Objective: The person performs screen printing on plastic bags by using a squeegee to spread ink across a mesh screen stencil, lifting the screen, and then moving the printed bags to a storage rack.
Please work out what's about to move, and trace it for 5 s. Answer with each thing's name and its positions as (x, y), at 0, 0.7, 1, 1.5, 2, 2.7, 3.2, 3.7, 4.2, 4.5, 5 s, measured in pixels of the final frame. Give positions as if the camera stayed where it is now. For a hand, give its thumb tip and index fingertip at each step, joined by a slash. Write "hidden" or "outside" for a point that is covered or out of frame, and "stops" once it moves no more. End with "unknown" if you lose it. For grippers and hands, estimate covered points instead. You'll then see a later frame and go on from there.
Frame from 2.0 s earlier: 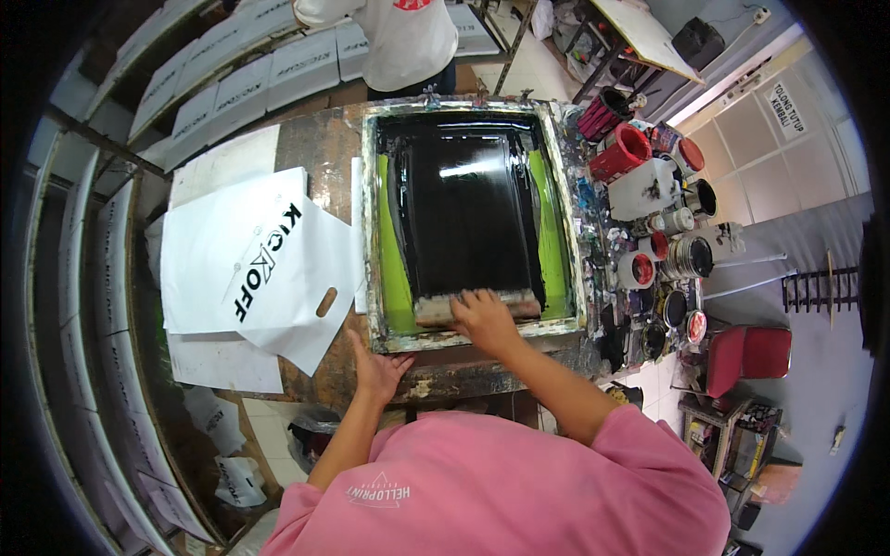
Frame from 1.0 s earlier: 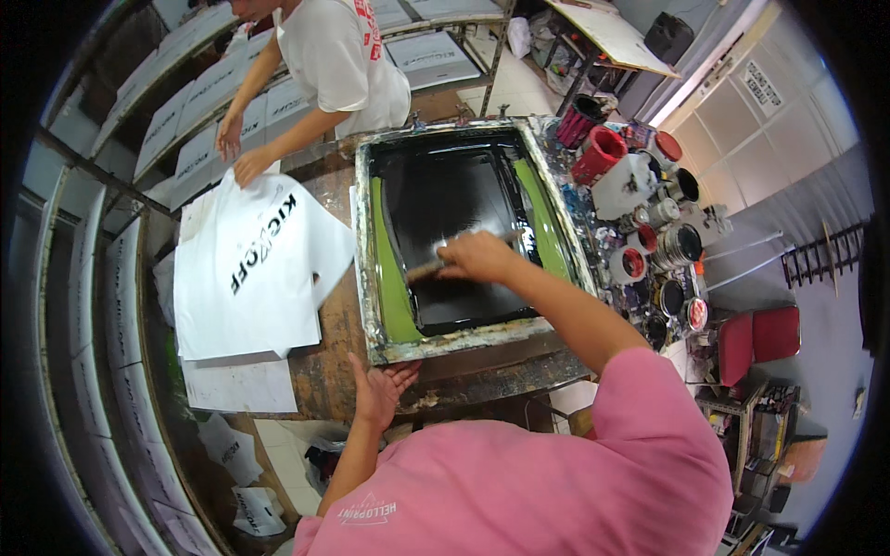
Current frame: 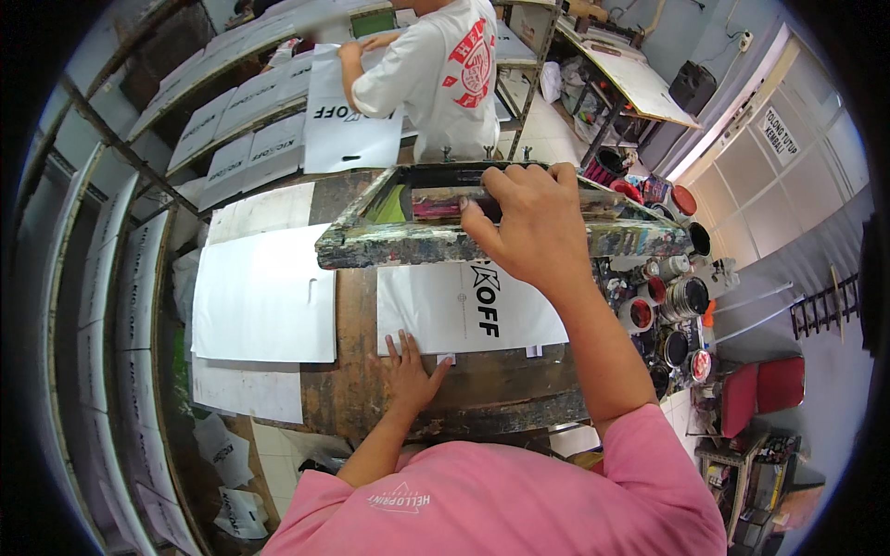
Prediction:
wooden squeegee: (503, 206) (500, 213) (497, 214) (509, 248) (488, 356) (472, 203) (502, 337) (490, 217) (495, 161) (498, 208) (492, 218)
ink-stained screen printing frame: (498, 211) (497, 224) (481, 215) (499, 239) (484, 275) (475, 277) (488, 271) (485, 228) (473, 191) (494, 227) (491, 230)
white plastic bag: (470, 300) (425, 292) (332, 293) (294, 293) (294, 293) (294, 293) (294, 293) (294, 293) hidden hidden hidden
white plastic bag: hidden (468, 316) (468, 316) (468, 316) (468, 316) (468, 316) (468, 316) (468, 316) (466, 268) (429, 309) (296, 313)
left hand: (448, 362)/(407, 333) (338, 330)/(319, 303) (261, 333)/(243, 306) (365, 330)/(366, 292) (379, 365)/(412, 368) (383, 380)/(420, 384) (358, 373)/(398, 358) (444, 372)/(405, 341) (419, 305)/(408, 292) (337, 335)/(322, 316) (224, 325)/(202, 318)
right hand: (472, 208)/(497, 196) (468, 213)/(495, 200) (474, 213)/(498, 204) (471, 258)/(490, 202) (465, 371)/(466, 349) (448, 210)/(461, 202) (469, 343)/(485, 321) (469, 222)/(492, 200) (466, 165)/(495, 158) (466, 211)/(493, 198) (467, 221)/(490, 200)

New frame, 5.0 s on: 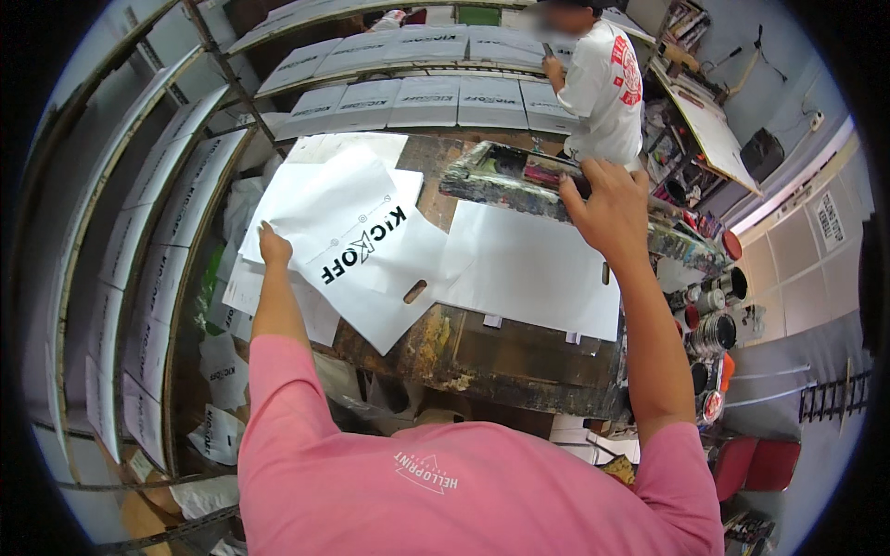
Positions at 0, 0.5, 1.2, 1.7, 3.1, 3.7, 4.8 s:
wooden squeegee: (584, 185) (554, 301) (531, 339) (554, 190) (537, 286) (555, 197) (600, 169)
ink-stained screen printing frame: (581, 195) (554, 243) (543, 257) (542, 260) (543, 260) (542, 256) (589, 181)
white plastic bag: (356, 247) (374, 259) (374, 259) (374, 259) hidden hidden hidden
left hand: (282, 238)/(262, 225) (430, 293)/(460, 290) (431, 316)/(454, 335) (427, 325)/(458, 346) (427, 318)/(453, 339) (417, 322)/(455, 339) (492, 332)/(464, 291)
right hand: (566, 180)/(584, 172) (530, 299)/(544, 278) (512, 348)/(514, 324) (537, 196)/(537, 182) (517, 298)/(520, 274) (533, 198)/(544, 193) (580, 163)/(597, 154)

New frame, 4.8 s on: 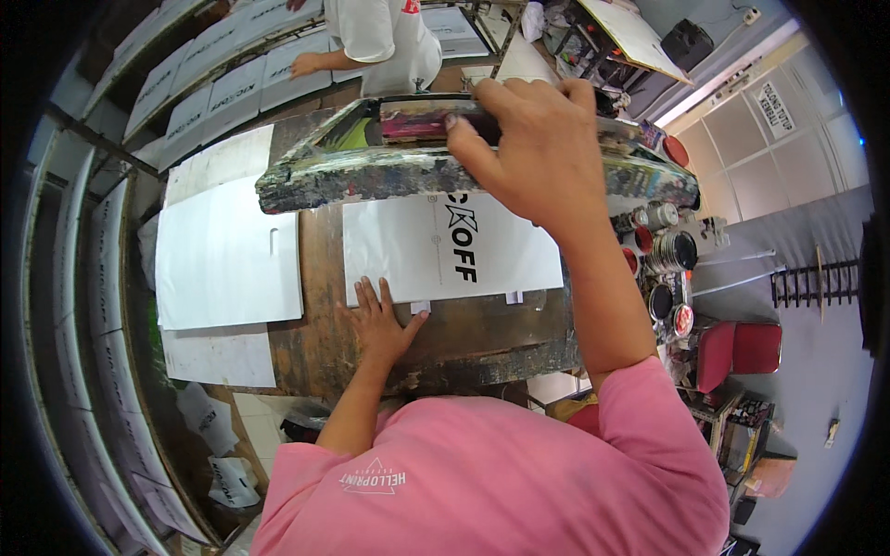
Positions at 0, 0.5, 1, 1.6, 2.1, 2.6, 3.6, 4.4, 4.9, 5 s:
wooden squeegee: (494, 128) (489, 85) (496, 133) (493, 169) (469, 316) (450, 165) (485, 224) (481, 90) (480, 115) (480, 114)
ink-stained screen printing frame: (480, 150) (460, 118) (497, 156) (492, 177) (462, 217) (453, 215) (462, 209) (442, 115) (452, 127) (458, 131)
white plastic bag: (452, 245) (452, 245) (427, 231) (291, 257) (244, 176) (244, 176) (244, 176) hidden hidden hidden
white plastic bag: hidden hidden (455, 279) (455, 279) (455, 279) (455, 279) (455, 279) (458, 234) (323, 271) (293, 264)
left hand: (424, 314)/(381, 279) (430, 308)/(384, 277) (327, 266)/(315, 246) (275, 270)/(260, 247) (346, 319)/(386, 319) (350, 328)/(394, 336) (316, 319)/(360, 271) (404, 261)/(378, 237) (228, 311)/(215, 293) (204, 310)/(187, 294)
right hand: (460, 129)/(486, 105) (460, 86)/(490, 78) (451, 130)/(481, 113) (448, 179)/(479, 104) (445, 331)/(449, 312) (430, 180)/(433, 163) (452, 242)/(472, 214) (452, 96)/(484, 82) (450, 120)/(484, 106) (452, 125)/(483, 108)

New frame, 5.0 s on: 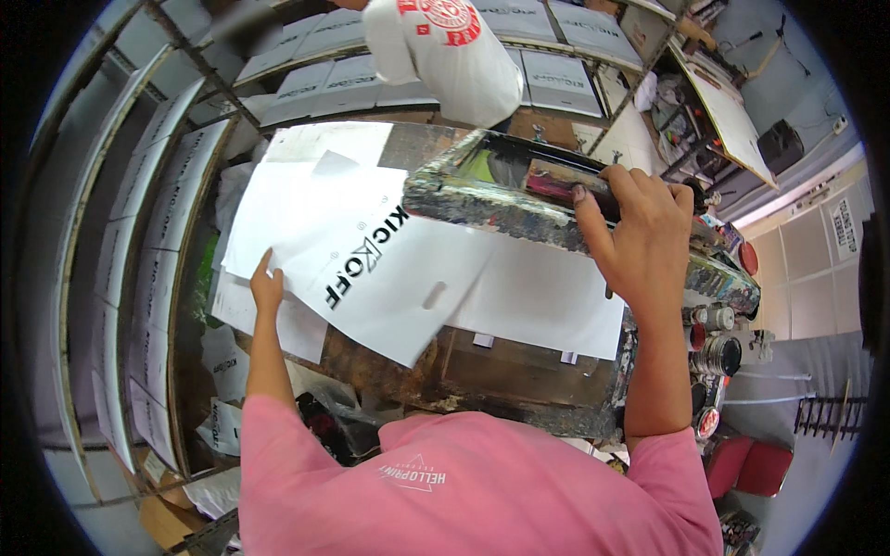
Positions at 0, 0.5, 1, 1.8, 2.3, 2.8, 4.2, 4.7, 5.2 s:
wooden squeegee: (606, 195) (548, 336) (536, 279) (541, 253) (561, 270) (594, 184) (601, 190) (599, 173) (591, 166)
ink-stained screen printing frame: (584, 203) (543, 265) (538, 260) (526, 261) (548, 260) (569, 201) (594, 217) (588, 199) (574, 183)
white plastic bag: (373, 259) (321, 240) (321, 240) (321, 240) (321, 240) (321, 240) hidden hidden hidden
white plastic bag: (542, 297) (542, 297) (542, 297) (542, 297) (542, 297) (542, 297) (533, 279) (535, 274) (404, 291)
left hand: (274, 269)/(262, 248) (393, 324)/(437, 310) (409, 333)/(439, 344) (426, 339)/(452, 342) (420, 308)/(451, 277) (477, 344)/(441, 303) (447, 285)/(439, 286) (438, 267)/(438, 274) (283, 261)/(285, 264)
right hand: (582, 197)/(609, 189) (521, 344)/(535, 319) (515, 291)/(519, 269) (529, 257)/(537, 242) (545, 276)/(566, 256) (581, 185)/(598, 172) (569, 183)/(594, 176) (580, 167)/(600, 158) (585, 164)/(602, 156)

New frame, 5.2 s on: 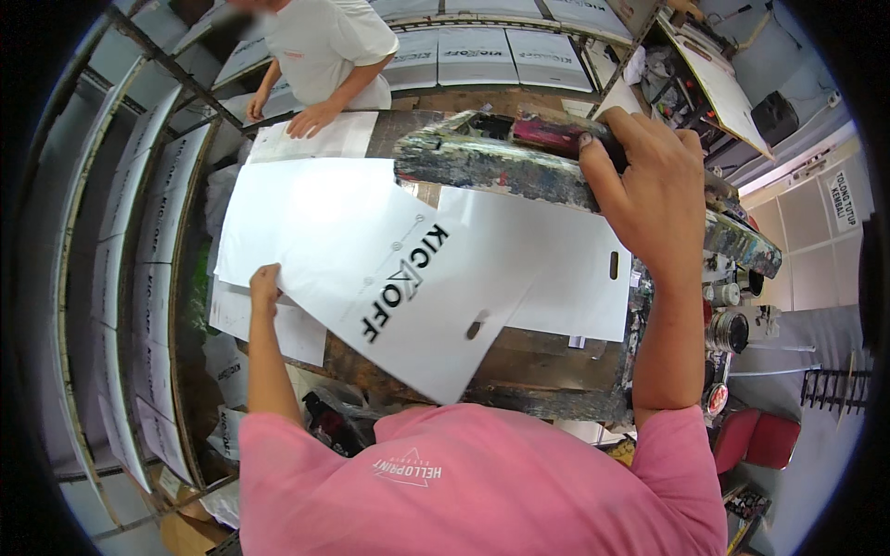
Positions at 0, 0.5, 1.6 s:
wooden squeegee: (601, 147) (608, 196) (539, 182)
ink-stained screen printing frame: (584, 167) (597, 213) (539, 247)
white plastic bag: (403, 284) (327, 282) (327, 282)
left hand: (276, 263)/(279, 266) (410, 285)/(410, 238) (412, 326)/(441, 336)
right hand: (596, 146)/(611, 136) (570, 191)/(603, 144) (514, 186)/(526, 177)

